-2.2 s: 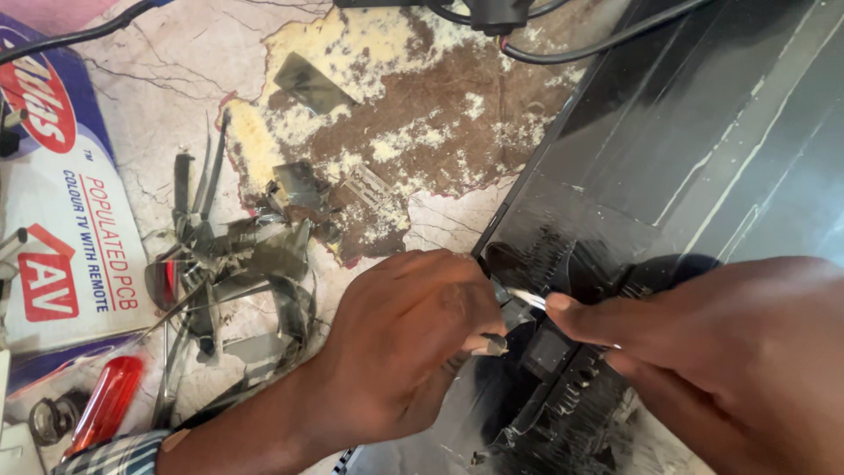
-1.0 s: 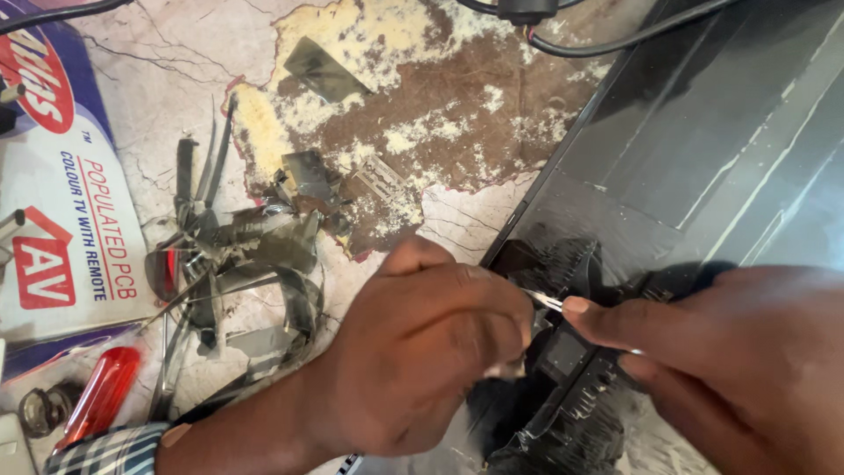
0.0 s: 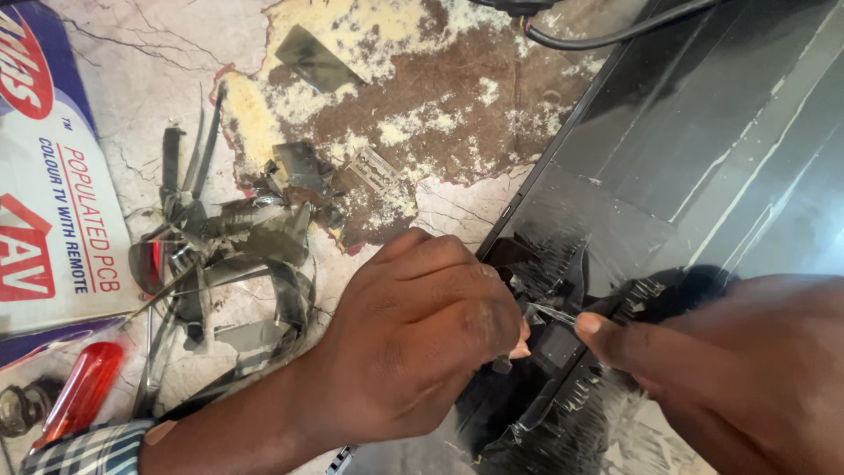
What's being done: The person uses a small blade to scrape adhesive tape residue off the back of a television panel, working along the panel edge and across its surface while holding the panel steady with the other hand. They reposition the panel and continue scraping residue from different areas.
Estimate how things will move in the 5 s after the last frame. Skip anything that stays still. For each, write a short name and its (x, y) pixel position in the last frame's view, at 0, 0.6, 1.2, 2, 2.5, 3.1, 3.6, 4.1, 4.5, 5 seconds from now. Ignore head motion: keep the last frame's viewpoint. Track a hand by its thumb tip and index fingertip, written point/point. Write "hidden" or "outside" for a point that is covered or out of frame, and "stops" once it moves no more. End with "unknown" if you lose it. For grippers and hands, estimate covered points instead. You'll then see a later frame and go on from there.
silver craft knife: (572, 321) (565, 317) (583, 331) (558, 333) (562, 337) (556, 344) (566, 346) (592, 357) (665, 201) (629, 265)
small dark scrap of peeled film: (487, 350) (502, 359) (511, 366) (508, 363) (505, 364) (501, 367) (498, 369) (462, 366) (419, 314) (527, 274)
left hand: (495, 340)/(500, 346) (485, 362)/(499, 340) (487, 364)/(502, 346) (487, 367)/(497, 342) (504, 378)/(489, 350) (466, 397)/(450, 410) (466, 387)/(452, 394) (491, 402)/(460, 370) (493, 328)/(464, 306) (515, 282)/(510, 260)
right hand: (632, 376)/(601, 343) (637, 381)/(590, 323) (643, 380)/(594, 333) (623, 393)/(578, 337) (630, 391)/(591, 349) (634, 410)/(602, 395) (629, 387)/(588, 349) (661, 390)/(621, 349) (694, 240)/(654, 189) (653, 310)/(620, 240)

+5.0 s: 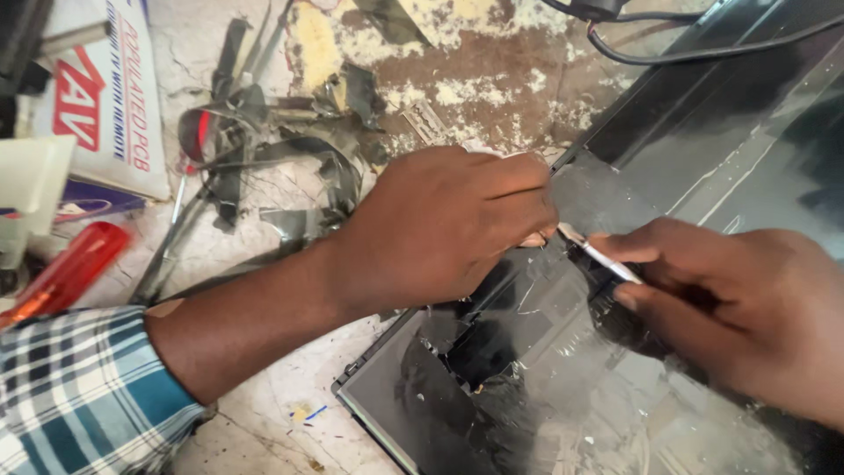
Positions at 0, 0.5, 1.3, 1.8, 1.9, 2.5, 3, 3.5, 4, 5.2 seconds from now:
silver craft knife: (609, 263) (592, 287) (593, 264) (601, 258) (593, 257) (610, 277) (616, 244) (604, 243) (610, 256) (689, 211)
small dark scrap of peeled film: (542, 239) (546, 234) (552, 227) (558, 220) (560, 217) (553, 208) (543, 206) (556, 206) (549, 209) hidden
left hand: (530, 244)/(530, 225) (534, 228)/(557, 212) (537, 215)/(524, 221) (555, 213)/(523, 213) (557, 215)/(526, 216) (552, 220)/(544, 207) (542, 217)/(528, 218) (556, 214)/(531, 216) (551, 217)/(525, 219) (531, 245)/(464, 218)
right hand: (623, 302)/(605, 242) (592, 312)/(584, 267) (593, 290)/(580, 248) (604, 283)/(588, 245) (605, 279)/(585, 240) (618, 308)/(608, 262) (632, 283)/(609, 237) (619, 273)/(593, 233) (622, 290)/(592, 246) (695, 259)/(683, 198)

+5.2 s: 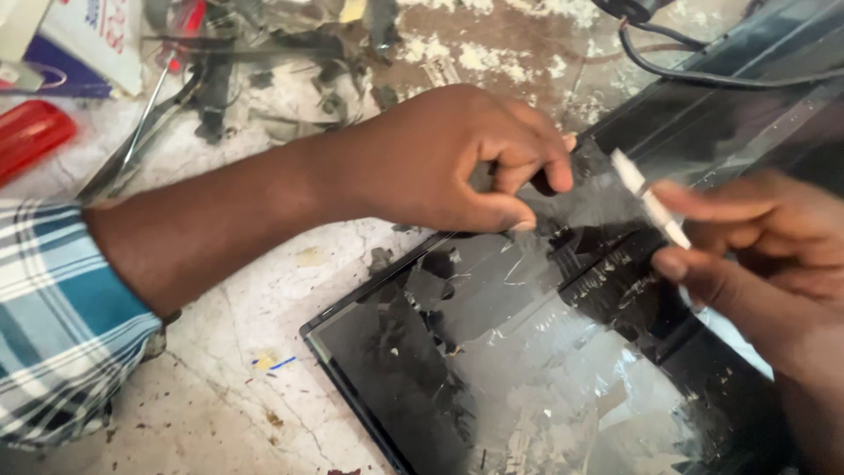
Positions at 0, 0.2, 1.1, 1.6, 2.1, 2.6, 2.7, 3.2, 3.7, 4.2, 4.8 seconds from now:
silver craft knife: (663, 219) (706, 200) (641, 221) (628, 239) (626, 250) (617, 251) (609, 256) (619, 245) (613, 248) (610, 249) (604, 252)
left hand: (526, 224)/(468, 184) (507, 230)/(533, 200) (518, 270)/(503, 233) (522, 271)/(508, 230) (520, 272)/(509, 232) (522, 273)/(508, 235) (521, 273)/(507, 236) (520, 273)/(509, 236) (521, 273)/(512, 233) (521, 274)/(518, 232) (518, 273)/(507, 225)
right hand: (660, 263)/(660, 207) (688, 223)/(710, 159) (663, 228)/(659, 209) (639, 249)/(651, 235) (652, 268)/(638, 242) (639, 272)/(635, 265) (635, 276)/(633, 268) (635, 260)/(640, 257) (623, 267)/(628, 265) (622, 270)/(628, 262) (617, 269)/(622, 263)

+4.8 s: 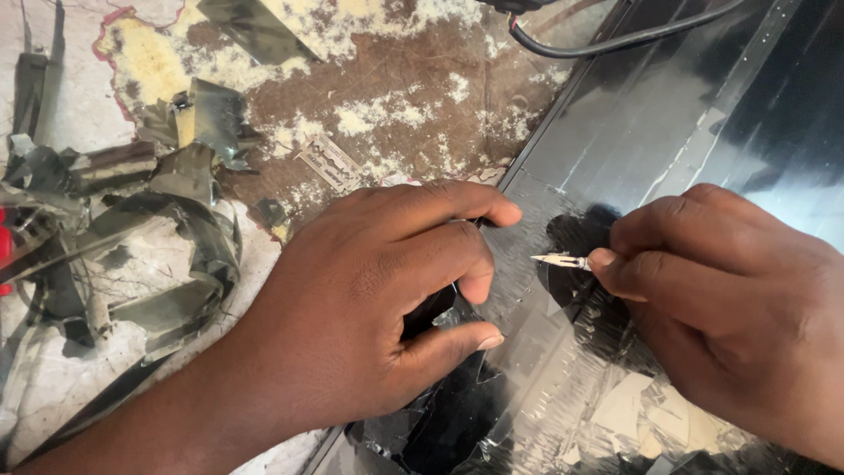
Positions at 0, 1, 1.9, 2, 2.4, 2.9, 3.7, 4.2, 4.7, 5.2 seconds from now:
silver craft knife: (585, 264) (584, 273) (591, 272) (587, 279) (584, 285) (576, 294) (577, 299) (557, 312) (595, 293) (586, 300)
small dark scrap of peeled film: (455, 314) (453, 323) (460, 325) (459, 324) (463, 322) stops
left hand: (488, 350)/(454, 306) (492, 353)/(449, 307) (483, 343)/(443, 303) (487, 344)/(444, 305) (461, 311)/(444, 302) (469, 305)/(442, 306) (472, 293)/(443, 306) (476, 310)/(436, 305) (450, 302)/(435, 304) (461, 300)/(439, 304)
right hand: (607, 279)/(610, 274) (608, 290)/(604, 282) (620, 287)/(613, 280) (619, 294)/(611, 288) (617, 297)/(604, 292) (609, 315)/(589, 294) (617, 326)/(595, 299) (577, 318)/(588, 315) (626, 307)/(629, 309) (621, 316)/(621, 318)

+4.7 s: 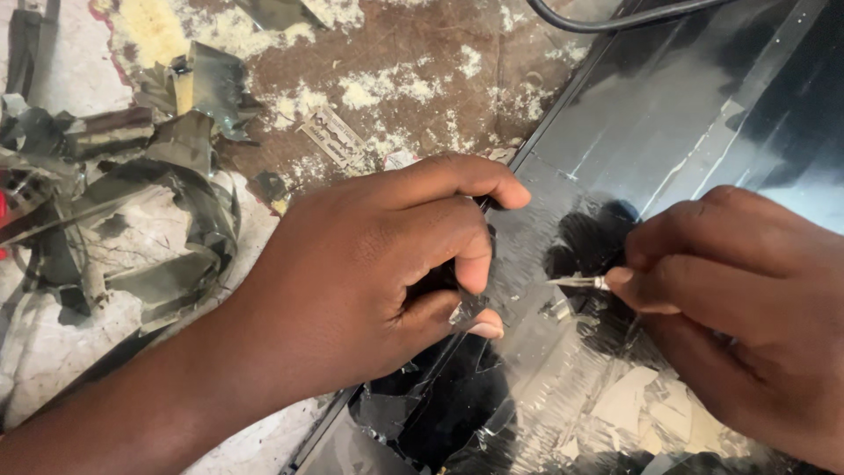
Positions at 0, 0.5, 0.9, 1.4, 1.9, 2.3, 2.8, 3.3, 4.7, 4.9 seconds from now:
silver craft knife: (601, 282) (592, 288) (593, 284) (594, 278) (576, 281) (571, 283) (561, 292) (557, 294) (611, 252) (630, 216)
small dark scrap of peeled film: (466, 309) (472, 306) (476, 307) (467, 292) (467, 283) (481, 281) (483, 281) (486, 282) (472, 291) hidden
left hand: (452, 284)/(436, 286) (464, 283)/(441, 285) (470, 286)/(444, 282) (485, 328)/(452, 282) (485, 330)/(454, 278) (493, 323)/(454, 269) (491, 320)/(453, 274) (492, 316)/(452, 275) (484, 331)/(442, 279) (515, 336)/(506, 259)
right hand: (633, 298)/(637, 300) (627, 306)/(628, 309) (599, 333)/(597, 329) (624, 290)/(627, 285) (603, 302)/(594, 290) (608, 307)/(585, 285) (586, 306)/(576, 299) (581, 312)/(570, 298) (635, 265)/(628, 250) (647, 229)/(643, 206)

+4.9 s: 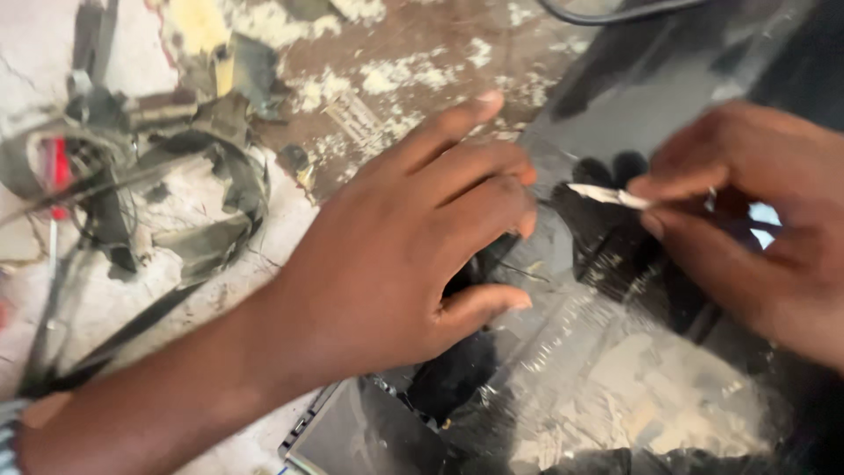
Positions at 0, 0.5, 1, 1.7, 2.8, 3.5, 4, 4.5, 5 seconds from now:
silver craft knife: (630, 201) (623, 138) (621, 124) (622, 124) (618, 136) (636, 125) outside outside outside
small dark scrap of peeled film: hidden hidden hidden hidden (469, 307) (414, 134) (341, 194) (224, 288) (11, 461)
left hand: (519, 306)/(511, 232) (528, 280)/(529, 264) (519, 270)/(528, 265) (515, 283)/(528, 271) (485, 273)/(518, 239) (461, 156)/(430, 172) (447, 147)/(413, 131) (317, 305)/(199, 318) (128, 405)/(56, 386)
right hand: (646, 214)/(642, 190) (633, 150)/(636, 141) (630, 138)/(634, 127) (632, 138)/(635, 127) (623, 148)/(628, 139) (636, 140)/(637, 130) outside outside outside

